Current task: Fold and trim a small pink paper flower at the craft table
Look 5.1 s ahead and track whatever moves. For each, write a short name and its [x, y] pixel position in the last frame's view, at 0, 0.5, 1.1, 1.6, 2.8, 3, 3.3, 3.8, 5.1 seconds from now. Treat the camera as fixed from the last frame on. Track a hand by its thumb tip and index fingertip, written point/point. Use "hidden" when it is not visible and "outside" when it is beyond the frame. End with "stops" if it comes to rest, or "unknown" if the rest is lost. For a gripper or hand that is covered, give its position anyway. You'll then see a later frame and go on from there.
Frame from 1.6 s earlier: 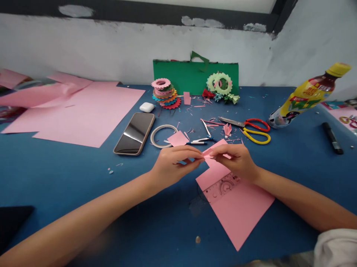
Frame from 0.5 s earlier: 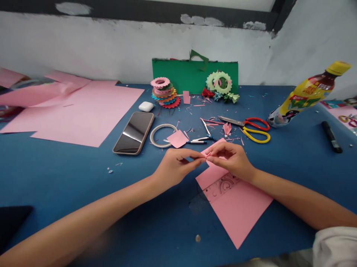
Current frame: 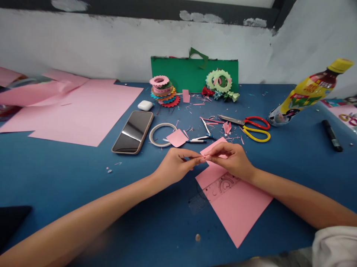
small folded pink paper petal: [205, 157] [205, 153] [219, 146] [219, 151] stops
white tape roll: [163, 134] [163, 134] [166, 131] [160, 145] [176, 143] [185, 154] [194, 170] [193, 167] [201, 151]
scissors with red and yellow handles: [246, 125] [246, 125] [246, 125] [245, 124] [238, 118] [237, 131] [232, 130] [232, 130] [235, 131]
small pink paper square: [177, 138] [177, 138] [177, 138] [178, 148] [162, 128] stops
left hand: [205, 159]/[206, 160] [204, 155]/[205, 157] [174, 135]/[172, 126] [153, 133]/[156, 134] [177, 139]/[185, 128] [180, 148]/[193, 135] [186, 163]/[205, 150] [185, 161]/[203, 148] [182, 136]/[182, 139]
right hand: [208, 159]/[209, 156] [212, 153]/[211, 157] [223, 144]/[219, 138] [252, 141]/[255, 133] [235, 132]/[240, 114] [224, 142]/[227, 131] [214, 151]/[224, 143] [213, 149]/[223, 142] [215, 148]/[227, 142]

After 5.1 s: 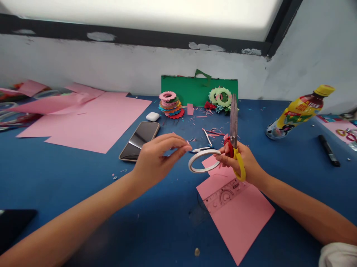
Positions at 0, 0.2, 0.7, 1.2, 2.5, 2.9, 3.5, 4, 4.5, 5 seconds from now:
white tape roll: [205, 161] [203, 163] [201, 175] [197, 180] [191, 166] [179, 158] [176, 154] [186, 161] stops
scissors with red and yellow handles: [234, 144] [232, 145] [218, 157] [215, 163] [221, 154] [231, 157] [232, 163] [230, 166] stops
left hand: [187, 147]/[187, 150] [176, 133]/[179, 126] [207, 175]/[212, 171] [205, 181]/[207, 180] [199, 168]/[202, 165] [187, 159]/[189, 156] [183, 157]/[185, 152] [190, 163]/[191, 159] stops
right hand: [216, 159]/[228, 154] [215, 159]/[226, 155] [207, 181]/[214, 168] [205, 191]/[213, 172] [215, 168]/[219, 164] [234, 171]/[234, 164] [238, 177]/[236, 172] [241, 182]/[239, 175] [242, 182]/[236, 176] [242, 182]/[234, 175]

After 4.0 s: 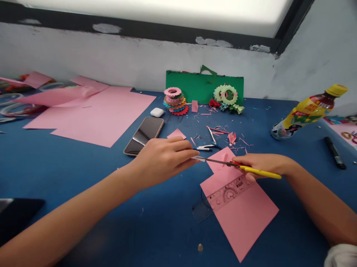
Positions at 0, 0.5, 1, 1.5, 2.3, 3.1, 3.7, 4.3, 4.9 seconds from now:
white tape roll: [192, 158] [192, 159] [193, 159] [187, 158] [186, 160] [177, 143] [195, 138] [197, 142] [199, 150]
scissors with red and yellow handles: [236, 165] [235, 165] [234, 166] [233, 165] [232, 165] [250, 139] [236, 144] [234, 148] [233, 151]
left hand: [196, 160]/[197, 156] [199, 160]/[198, 157] [199, 160]/[198, 158] [199, 160]/[197, 158] [196, 164]/[199, 159] [187, 138]/[185, 133] [198, 145]/[198, 130] [201, 153]/[199, 130] [201, 160]/[204, 144]
right hand: [246, 181]/[244, 174] [247, 181]/[240, 174] [247, 180]/[239, 174] [240, 175]/[238, 175] [240, 173]/[240, 179] [248, 144]/[252, 147] [233, 159]/[239, 142] [233, 160]/[238, 145] [230, 159]/[236, 143]

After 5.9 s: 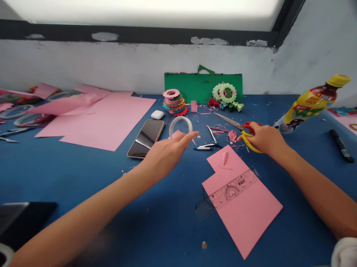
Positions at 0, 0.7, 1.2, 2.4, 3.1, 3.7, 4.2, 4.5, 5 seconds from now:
white tape roll: [181, 129] [174, 132] stops
scissors with red and yellow handles: [243, 130] [248, 122] [246, 125] stops
small pink paper flower: [233, 136] [233, 136] [233, 136] [235, 136] [215, 166] [212, 165] stops
thin white tape strip: [198, 136] [203, 158] [204, 155] [203, 144] [208, 153] stops
left hand: [186, 147]/[196, 134] [202, 161]/[205, 161] [207, 161]/[207, 150] [204, 156]/[202, 140] [212, 167]/[208, 149] [211, 167]/[206, 148] [213, 171]/[211, 148] [212, 169]/[211, 149] [212, 170]/[209, 151]
right hand: [241, 135]/[249, 128] [249, 128]/[253, 122] [249, 127]/[251, 121] [232, 139]/[238, 119] [213, 174]/[213, 149] [212, 169]/[216, 146] [215, 167]/[218, 146] [217, 166]/[218, 152] [216, 167]/[218, 168]

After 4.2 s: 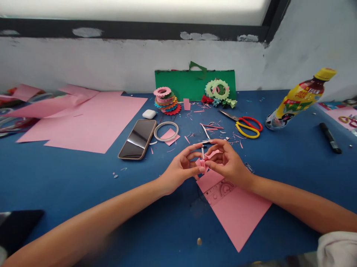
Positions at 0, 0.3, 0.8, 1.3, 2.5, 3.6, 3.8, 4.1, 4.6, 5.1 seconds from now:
right hand: [207, 164]/[210, 143] [209, 163]/[210, 150] [208, 164]/[210, 165] [207, 166]/[209, 166] [209, 165]/[207, 165] [209, 164]/[207, 165] [209, 165]/[208, 165] [209, 165]/[207, 166] [209, 167]/[204, 164] [209, 166]/[201, 162]

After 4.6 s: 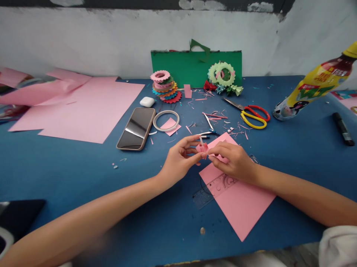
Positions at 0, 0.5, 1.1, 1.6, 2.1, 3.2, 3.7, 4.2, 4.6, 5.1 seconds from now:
small pink paper flower: [202, 150] [201, 151] [200, 151] [197, 152] [200, 155] [204, 154] [205, 155] [208, 158] [207, 160] [209, 162]
thin white tape strip: [201, 140] [201, 141] [201, 142] [201, 145] [204, 149] [199, 143] [202, 148] [205, 148] [207, 148] [211, 141]
left hand: [206, 154]/[201, 137] [207, 154]/[202, 138] [206, 154]/[202, 139] [204, 152]/[203, 139] [206, 152]/[204, 141] [204, 151]/[200, 141] [206, 156]/[200, 149] [210, 157]/[207, 146] [210, 160]/[209, 144] [210, 163]/[207, 139]
right hand: [213, 158]/[207, 155] [213, 158]/[204, 153] [212, 155]/[206, 142] [211, 156]/[206, 148] [207, 158]/[207, 156] [206, 160]/[210, 148] [206, 163]/[209, 146] [213, 153]/[213, 142] [211, 152]/[209, 148] [217, 143]/[216, 143]

